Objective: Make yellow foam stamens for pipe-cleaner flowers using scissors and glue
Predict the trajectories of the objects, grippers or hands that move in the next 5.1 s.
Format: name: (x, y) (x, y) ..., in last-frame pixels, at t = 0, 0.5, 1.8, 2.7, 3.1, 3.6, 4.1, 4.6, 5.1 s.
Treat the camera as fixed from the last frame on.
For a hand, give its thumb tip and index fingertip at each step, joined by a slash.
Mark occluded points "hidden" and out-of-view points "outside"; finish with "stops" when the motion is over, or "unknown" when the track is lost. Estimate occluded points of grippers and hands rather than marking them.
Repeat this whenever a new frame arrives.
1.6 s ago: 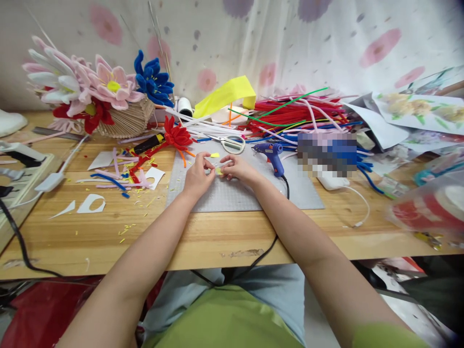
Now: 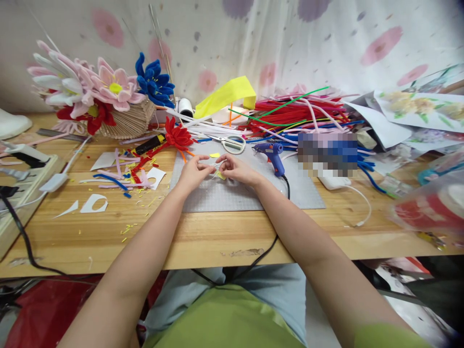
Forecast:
small yellow foam piece: (220, 174) (218, 172) (217, 169) (217, 168) (217, 166) (217, 164) stops
left hand: (216, 168)/(210, 158) (215, 171)/(207, 160) (217, 170)/(206, 156) (219, 171)/(206, 156) (216, 170)/(204, 158) (215, 165)/(202, 159) stops
right hand: (222, 176)/(217, 164) (220, 175)/(218, 162) (220, 170)/(222, 159) (217, 171)/(220, 160) (217, 170)/(220, 158) (213, 169)/(218, 157) (215, 170)/(219, 159) (217, 163)/(221, 156) (214, 167)/(220, 155)

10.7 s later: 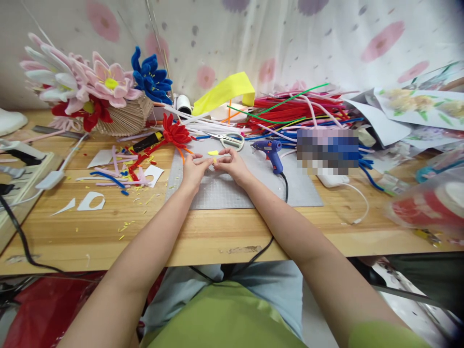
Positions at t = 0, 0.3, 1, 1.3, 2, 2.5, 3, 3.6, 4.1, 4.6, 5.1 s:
blue hot glue gun: (270, 149) (270, 149) (270, 149) (270, 149) (270, 140) (237, 157) stops
left hand: (214, 159)/(201, 156) (213, 161)/(196, 157) (213, 162)/(197, 157) (201, 158)/(187, 155) (206, 162)/(192, 157) (206, 163)/(193, 157) (208, 163)/(195, 157) stops
right hand: (213, 165)/(221, 155) (213, 168)/(218, 156) (212, 165)/(219, 156) (245, 169)/(250, 168) (259, 144)/(260, 148) (228, 167)/(235, 170) stops

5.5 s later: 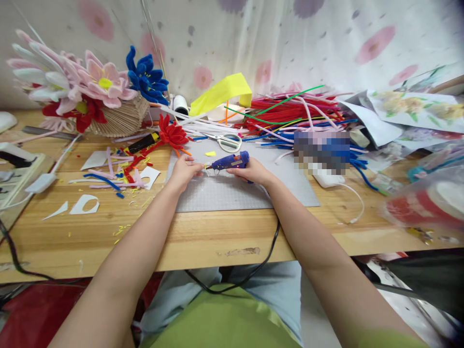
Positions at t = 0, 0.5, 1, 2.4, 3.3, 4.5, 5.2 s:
blue hot glue gun: (233, 160) (235, 160) (234, 160) (253, 149) (267, 148) stops
small yellow foam piece: (204, 169) (205, 167) (205, 167) (207, 164) (197, 161) (205, 165) (206, 166)
short thin white stem: (202, 170) (203, 169) (203, 169) (204, 165) (195, 162) (203, 168) (203, 167)
left hand: (205, 165)/(193, 159) (205, 166)/(194, 160) (206, 167)/(195, 160) (206, 164)/(191, 158) (197, 157)/(180, 156) (208, 159)/(196, 156) (196, 151)/(183, 150)
right hand: (226, 171)/(234, 174) (226, 169)/(236, 173) (226, 169)/(237, 174) (243, 158)/(252, 165) (255, 154)/(262, 155) (206, 169)/(206, 157) (207, 168)/(210, 157)

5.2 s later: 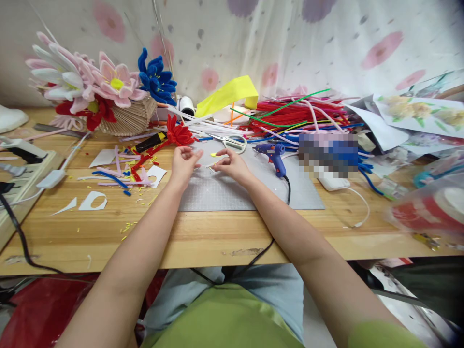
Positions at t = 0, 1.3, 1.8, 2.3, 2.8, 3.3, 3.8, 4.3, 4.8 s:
left hand: (203, 151)/(190, 150) (190, 149)/(195, 147) (216, 167)/(210, 156) (207, 168)/(205, 153) (209, 168)/(216, 152) (208, 168)/(216, 158) (204, 155)/(204, 140) (202, 160)/(204, 144) (203, 156)/(198, 140)
right hand: (213, 168)/(216, 157) (200, 171)/(205, 162) (217, 161)/(224, 157) (225, 155)/(231, 151) (230, 154)/(235, 151) (228, 157)/(231, 153) (227, 161)/(223, 154) (234, 158)/(227, 148) (236, 157)/(230, 147)

